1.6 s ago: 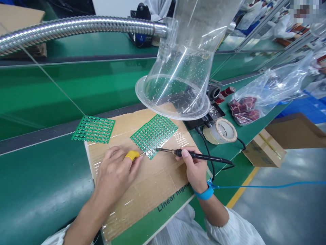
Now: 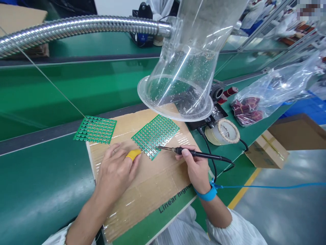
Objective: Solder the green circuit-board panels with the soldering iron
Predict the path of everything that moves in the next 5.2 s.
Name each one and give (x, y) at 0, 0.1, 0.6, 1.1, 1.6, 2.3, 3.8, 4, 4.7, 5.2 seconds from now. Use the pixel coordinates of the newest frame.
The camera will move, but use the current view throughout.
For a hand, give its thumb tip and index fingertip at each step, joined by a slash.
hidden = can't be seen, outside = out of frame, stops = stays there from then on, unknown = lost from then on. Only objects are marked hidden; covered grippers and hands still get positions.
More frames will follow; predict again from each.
black soldering iron: (193, 153) (192, 151) (184, 153) (185, 152) (186, 151) (182, 150) (255, 145) (250, 145) (191, 154) (189, 154)
left hand: (138, 155)/(137, 157) (138, 155)/(137, 158) (139, 155)/(136, 160) (139, 153)/(136, 157) (138, 154)/(137, 156) (139, 151)/(136, 157) (139, 161)/(129, 169) (134, 160)/(124, 168) (140, 157)/(141, 158) (140, 157)/(141, 159)
right hand: (182, 147)/(180, 147) (181, 146)/(179, 146) (174, 148)/(174, 148) (175, 148)/(175, 147) (176, 147)/(176, 147) (171, 145)/(171, 145) (262, 137)/(248, 144) (260, 137)/(250, 145) (179, 148)/(179, 150) (178, 148)/(178, 152)

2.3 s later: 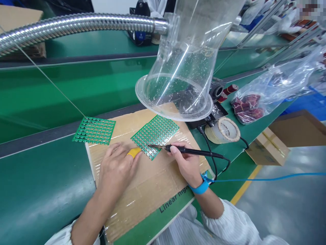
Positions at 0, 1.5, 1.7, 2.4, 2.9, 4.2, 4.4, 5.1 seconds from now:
black soldering iron: (182, 150) (256, 143) (251, 144) (191, 154) (189, 154) (181, 147) stops
thin silver solder wire: (144, 149) (141, 154) (139, 154) (146, 155) (146, 155) (138, 148) stops
left hand: (139, 152)/(136, 158) (139, 161)/(129, 170) (134, 161)/(124, 169) (139, 158)/(141, 159) (140, 158)/(141, 159) (136, 151)/(128, 162) (136, 151)/(128, 163) (137, 150)/(131, 160)
right hand: (171, 145)/(171, 145) (263, 136)/(249, 143) (261, 136)/(251, 144) (179, 147)/(179, 150) (178, 148)/(178, 152) (170, 142)/(170, 143) (168, 143)/(168, 144) (167, 143)/(167, 143)

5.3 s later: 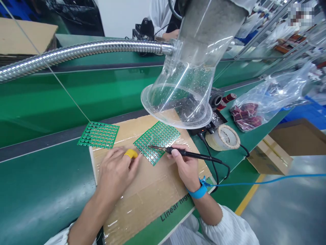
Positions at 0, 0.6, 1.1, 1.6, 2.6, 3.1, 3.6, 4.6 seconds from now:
black soldering iron: (182, 152) (179, 154) (178, 153) (178, 154) (176, 151) (173, 151) (175, 150) (181, 153)
thin silver solder wire: (141, 152) (140, 149) (141, 149) (138, 148) (139, 145) (138, 145) (136, 143) (142, 147)
left hand: (139, 155)/(133, 164) (138, 152)/(131, 160) (140, 151)/(133, 158) (136, 150)/(132, 153) (134, 150)/(134, 152) (134, 148)/(134, 153) (131, 147)/(132, 151) (139, 153)/(135, 158)
right hand: (171, 148)/(171, 147) (166, 152)/(166, 147) (166, 151)/(166, 147) (166, 152)/(166, 147) (166, 149)/(166, 146) (165, 149)/(165, 146) (167, 149)/(167, 145) (175, 150)/(175, 143)

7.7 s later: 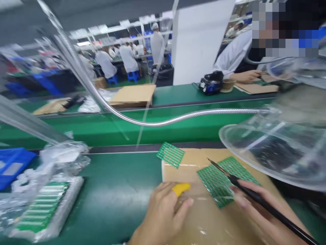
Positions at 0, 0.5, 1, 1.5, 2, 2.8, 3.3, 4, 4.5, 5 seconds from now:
black soldering iron: (250, 193) (264, 190) (268, 200) (255, 197) (252, 197) (254, 198) (249, 198) (248, 197) (256, 202) (255, 202)
thin silver solder wire: (195, 193) (201, 189) (191, 180) (190, 181) (190, 181) (188, 179) (189, 181) (189, 180) (191, 184) (192, 182)
left hand: (189, 200)/(188, 191) (194, 186)/(184, 193) (187, 182)/(175, 188) (186, 183)/(177, 188) (186, 182)/(179, 187) (183, 182)/(172, 189) (184, 182)/(172, 189) (184, 182)/(173, 189) (187, 185)/(175, 191) (187, 185)/(177, 191)
right hand: (232, 195)/(236, 182) (242, 183)/(246, 174) (256, 190)/(252, 188) (238, 187)/(237, 185) (238, 188)/(236, 185) (238, 188)/(236, 184) (233, 189)/(232, 185) (233, 189)/(231, 184) (241, 192)/(239, 190) (239, 193)/(237, 188)

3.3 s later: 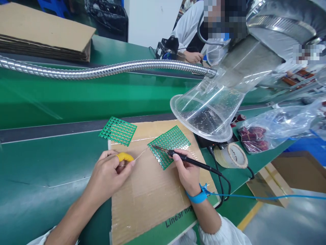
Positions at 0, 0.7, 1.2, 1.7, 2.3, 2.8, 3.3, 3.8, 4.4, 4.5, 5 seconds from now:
black soldering iron: (183, 157) (183, 157) (187, 160) (186, 159) (189, 160) (188, 163) (188, 162) (196, 165) (192, 166) stops
thin silver solder wire: (138, 157) (138, 157) (140, 159) (140, 158) (141, 158) (144, 160) (144, 160) (148, 162) stops
left hand: (132, 161)/(118, 172) (132, 160)/(118, 172) (135, 162)/(122, 173) (136, 162)/(124, 172) (136, 162)/(127, 171) (138, 164)/(128, 173) (139, 164)/(125, 174) (142, 166)/(137, 170) (143, 167)/(134, 174) (143, 167)/(134, 174) (143, 166)/(131, 175)
right hand: (174, 154)/(173, 151) (174, 154)/(173, 150) (179, 155)/(178, 153) (177, 156)/(176, 152) (182, 156)/(180, 153) (180, 159)/(179, 156) (179, 159)/(178, 156) (188, 161)/(185, 158) (184, 162)/(182, 160) stops

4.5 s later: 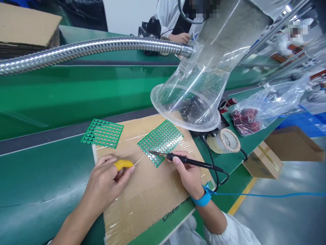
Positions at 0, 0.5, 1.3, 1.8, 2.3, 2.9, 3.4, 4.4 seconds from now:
black soldering iron: (182, 159) (183, 159) (186, 159) (186, 159) (195, 159) (188, 163) stops
thin silver solder wire: (137, 162) (137, 162) (141, 164) (141, 164) (145, 167) (145, 164) (146, 165) (149, 166)
left hand: (132, 167)/(122, 177) (132, 167)/(119, 179) (135, 169)/(134, 168) (136, 169)/(135, 167) (139, 173)/(139, 172) (139, 170)/(128, 181) (140, 172)/(134, 178) (142, 172)/(138, 177)
right hand: (174, 156)/(172, 153) (173, 156)/(172, 154) (178, 155)/(176, 156) (177, 155)/(175, 155) (188, 153)/(183, 153) (180, 159)/(178, 158) (185, 157)/(182, 158) (183, 159)/(181, 159)

